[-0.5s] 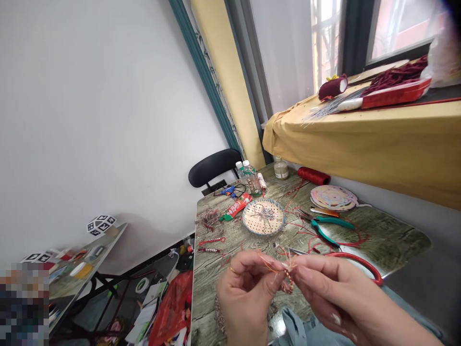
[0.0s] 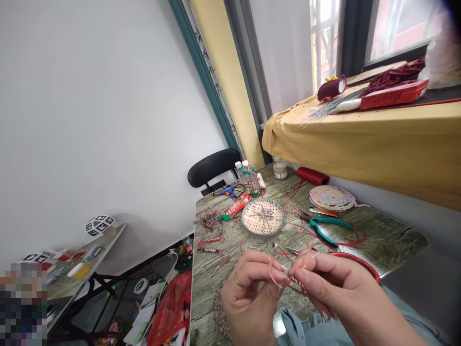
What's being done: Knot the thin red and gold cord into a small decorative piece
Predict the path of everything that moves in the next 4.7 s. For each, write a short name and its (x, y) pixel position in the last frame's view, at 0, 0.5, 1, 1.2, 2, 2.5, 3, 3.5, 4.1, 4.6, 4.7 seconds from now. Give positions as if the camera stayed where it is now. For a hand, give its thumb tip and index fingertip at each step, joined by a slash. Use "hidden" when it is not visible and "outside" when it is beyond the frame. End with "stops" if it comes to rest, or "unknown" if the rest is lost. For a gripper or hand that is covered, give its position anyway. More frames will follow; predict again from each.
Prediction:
red and gold knotted cord: (292, 279) (293, 280) (293, 281) (294, 277) (294, 267) (276, 274) (298, 278) (296, 270) (289, 269) (294, 285) (296, 287)
left hand: (287, 273)/(284, 281) (291, 276)/(285, 285) (293, 271)/(279, 278) (295, 269)/(276, 268) (309, 288)/(302, 280) (328, 310)/(300, 287) (309, 284)/(289, 278) (305, 277)/(284, 271) (293, 272)/(271, 274) (296, 290)/(268, 283) (297, 293)/(269, 287)
right hand: (285, 264)/(295, 292) (286, 265)/(302, 293) (286, 266)/(299, 289) (286, 266)/(298, 285) (285, 278)/(303, 292) (271, 274)/(287, 290) (292, 275)/(270, 258) (305, 263)/(318, 293) (298, 269)/(297, 279) (303, 276)/(297, 293) (304, 278)/(300, 297)

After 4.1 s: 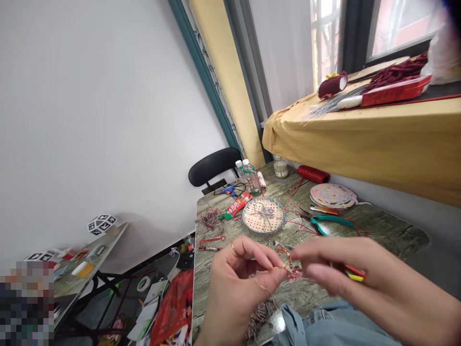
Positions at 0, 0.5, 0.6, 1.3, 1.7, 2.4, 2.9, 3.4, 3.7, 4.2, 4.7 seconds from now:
red and gold knotted cord: (288, 265) (293, 281) (295, 283) (294, 283) (297, 293) (290, 294) (292, 294) (294, 291) (295, 284) (292, 273) (290, 274)
left hand: (292, 268)/(271, 271) (295, 286)/(267, 279) (296, 289)/(268, 283) (281, 274)/(269, 301) (286, 280)/(266, 286) (288, 276)/(267, 280) (282, 275)/(264, 281) (283, 273)/(270, 281) (281, 274)/(275, 283) (276, 271)/(275, 284) (274, 272)/(276, 276)
right hand: (298, 266)/(297, 276) (302, 272)/(296, 289) (303, 274)/(299, 293) (295, 261)/(303, 286) (282, 261)/(287, 273) (293, 275)/(295, 295) (295, 265)/(281, 267) (303, 253)/(276, 243) (291, 267)/(291, 295) (290, 273)/(289, 281) (293, 270)/(293, 282)

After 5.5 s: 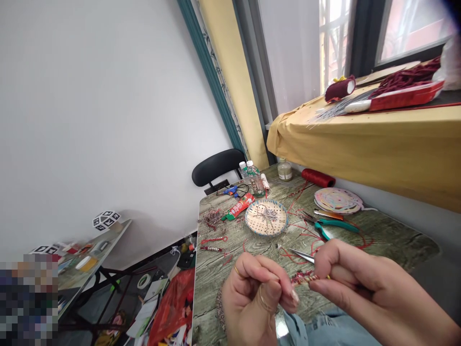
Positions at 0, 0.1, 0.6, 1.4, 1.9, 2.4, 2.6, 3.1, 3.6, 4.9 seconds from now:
red and gold knotted cord: (304, 279) (306, 278) (307, 280) (286, 261) (291, 271) (290, 265) (292, 269) (297, 270) (297, 275) (295, 263)
left hand: (276, 277)/(274, 282) (276, 279)/(274, 283) (285, 285)/(287, 267) (278, 265)/(291, 280) (278, 255)/(289, 280) (280, 266)/(293, 280) (278, 263)/(292, 283) (291, 269)/(297, 247) (291, 287)/(303, 295) (292, 253)/(295, 270)
right hand: (305, 277)/(327, 293) (305, 278)/(310, 283) (303, 272)/(318, 297) (280, 262)/(287, 286) (291, 270)/(301, 300) (279, 267)/(319, 299) (286, 272)/(320, 305) (291, 269)/(319, 300) (296, 279)/(316, 305) (293, 254)/(312, 285)

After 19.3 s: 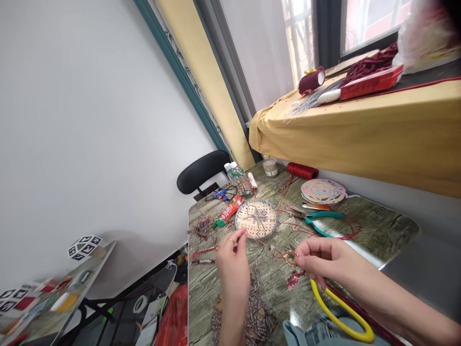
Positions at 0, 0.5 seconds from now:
left hand: (246, 235)/(249, 231) (288, 259)/(295, 258)

